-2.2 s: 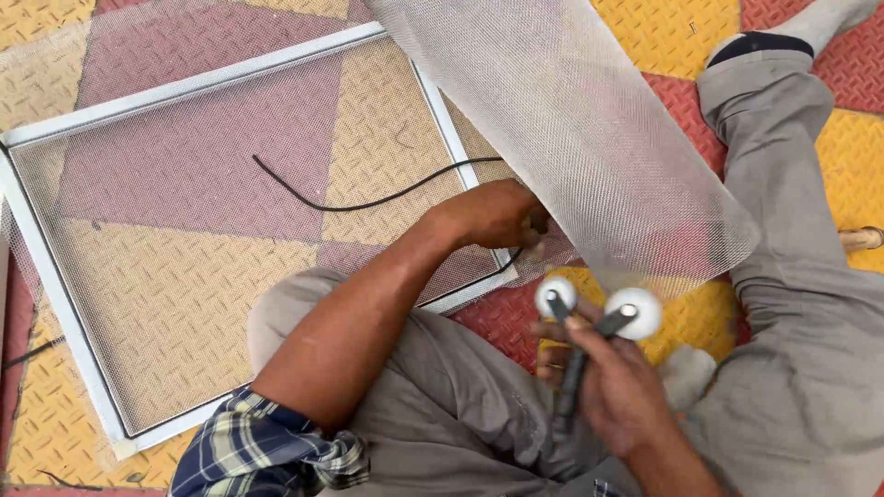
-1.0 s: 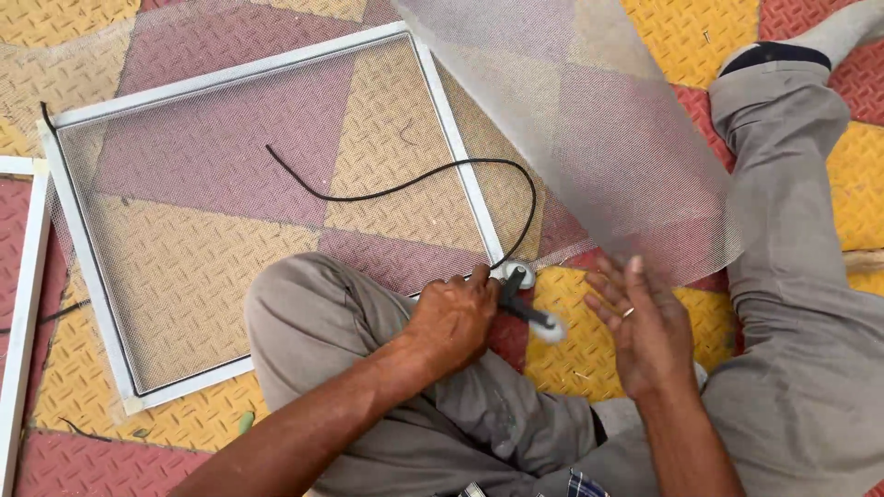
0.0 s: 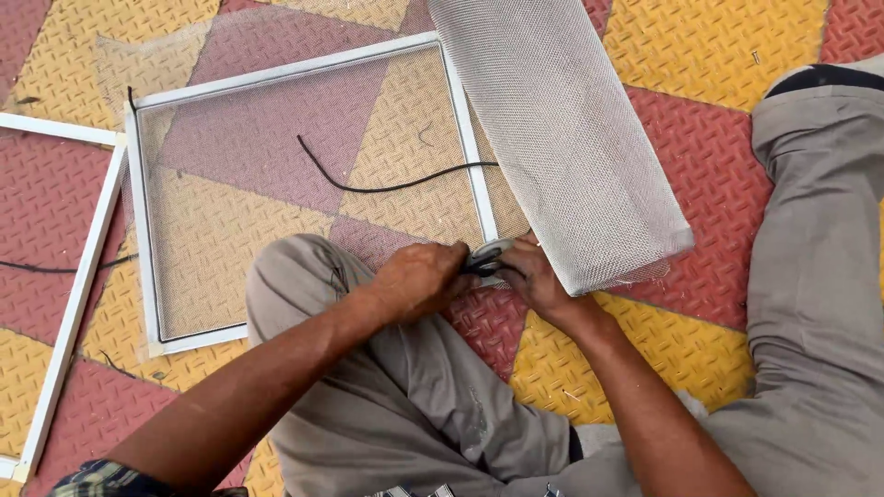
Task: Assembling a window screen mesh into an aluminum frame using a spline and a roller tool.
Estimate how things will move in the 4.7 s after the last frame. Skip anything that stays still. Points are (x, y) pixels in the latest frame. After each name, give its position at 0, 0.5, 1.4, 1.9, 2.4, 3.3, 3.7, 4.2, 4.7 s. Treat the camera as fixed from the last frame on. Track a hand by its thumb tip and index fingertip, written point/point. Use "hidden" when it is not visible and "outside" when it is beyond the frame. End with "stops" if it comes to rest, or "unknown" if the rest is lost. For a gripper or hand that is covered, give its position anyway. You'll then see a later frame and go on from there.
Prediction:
two-wheeled spline roller tool: (472, 262) (477, 267) (510, 265) (438, 232) (422, 306) (466, 257) (477, 276) (529, 323) (581, 307)
partly rolled screen mesh sheet: (483, 152) (483, 152) (483, 152) (483, 152) (495, 160) (527, 145) (508, 148) (476, 153) (476, 153)
black rubber spline cord: (445, 173) (451, 178) (462, 193) (463, 200) (418, 221) stops
left hand: (468, 284)/(456, 264) (466, 281)/(450, 269) (485, 281)/(478, 266) (458, 259)/(431, 250) (430, 323)/(421, 298) (464, 269)/(478, 263) (476, 294)/(483, 282) (506, 356)/(504, 297) (506, 258)/(497, 238)
right hand: (500, 273)/(488, 254) (512, 272)/(511, 253) (521, 275)/(521, 261) (534, 260)/(535, 226) (636, 243)/(642, 192) (847, 190)/(881, 129) (735, 211)/(736, 160) (494, 336)/(515, 276) (564, 283)/(568, 265)

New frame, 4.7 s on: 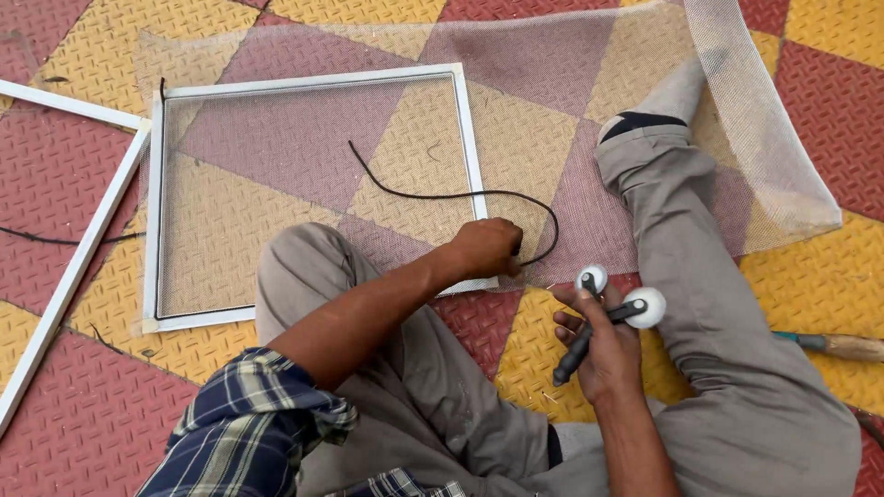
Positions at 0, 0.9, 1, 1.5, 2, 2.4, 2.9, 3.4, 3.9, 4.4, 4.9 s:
two-wheeled spline roller tool: (599, 319) (497, 304) (466, 313) (444, 280) (462, 247) (462, 252) (459, 253) (462, 260) (457, 284) (462, 275) (485, 265)
black rubber spline cord: (466, 195) (466, 195) (466, 195) (466, 195) (499, 159) (496, 165) (492, 167) (494, 170) (494, 178) stops
left hand: (522, 268)/(513, 249) (463, 263)/(502, 278) (441, 337)/(474, 300) (444, 297)/(456, 270) (468, 266)/(471, 252) (468, 276)/(478, 259) (466, 273)/(474, 257) (472, 276)/(478, 256) (476, 302)/(463, 286) (489, 287)/(456, 296) (494, 288)/(479, 292)
right hand: (585, 294)/(586, 277) (460, 335)/(504, 277) (440, 341)/(466, 288) (526, 264)/(540, 256) (504, 264)/(513, 250) (503, 265)/(513, 261) (504, 264)/(511, 262) (503, 263)/(510, 261) (503, 267)/(510, 267) (503, 273)/(511, 271) (504, 270)/(510, 263)

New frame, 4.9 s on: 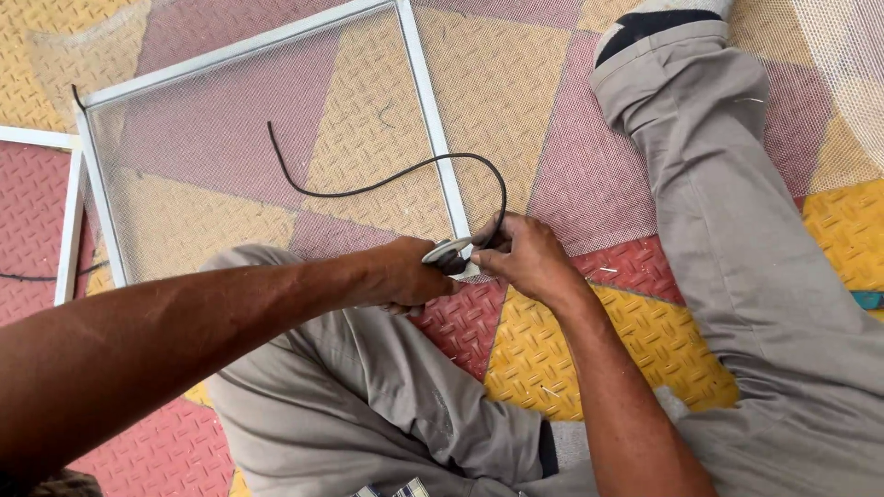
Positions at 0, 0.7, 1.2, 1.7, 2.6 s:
two-wheeled spline roller tool: (449, 257) (454, 262) (472, 258) (516, 371) (558, 349)
black rubber spline cord: (417, 166) (406, 155) (406, 165) (390, 160) (385, 164)
left hand: (461, 285)/(449, 289) (460, 291)/(444, 294) (462, 295)/(451, 294) (533, 378)/(507, 324) (475, 251)/(476, 246)
right hand: (477, 257)/(485, 244) (461, 241)/(468, 225) (466, 242)/(468, 205) (476, 489)/(520, 339) (521, 331)/(541, 294)

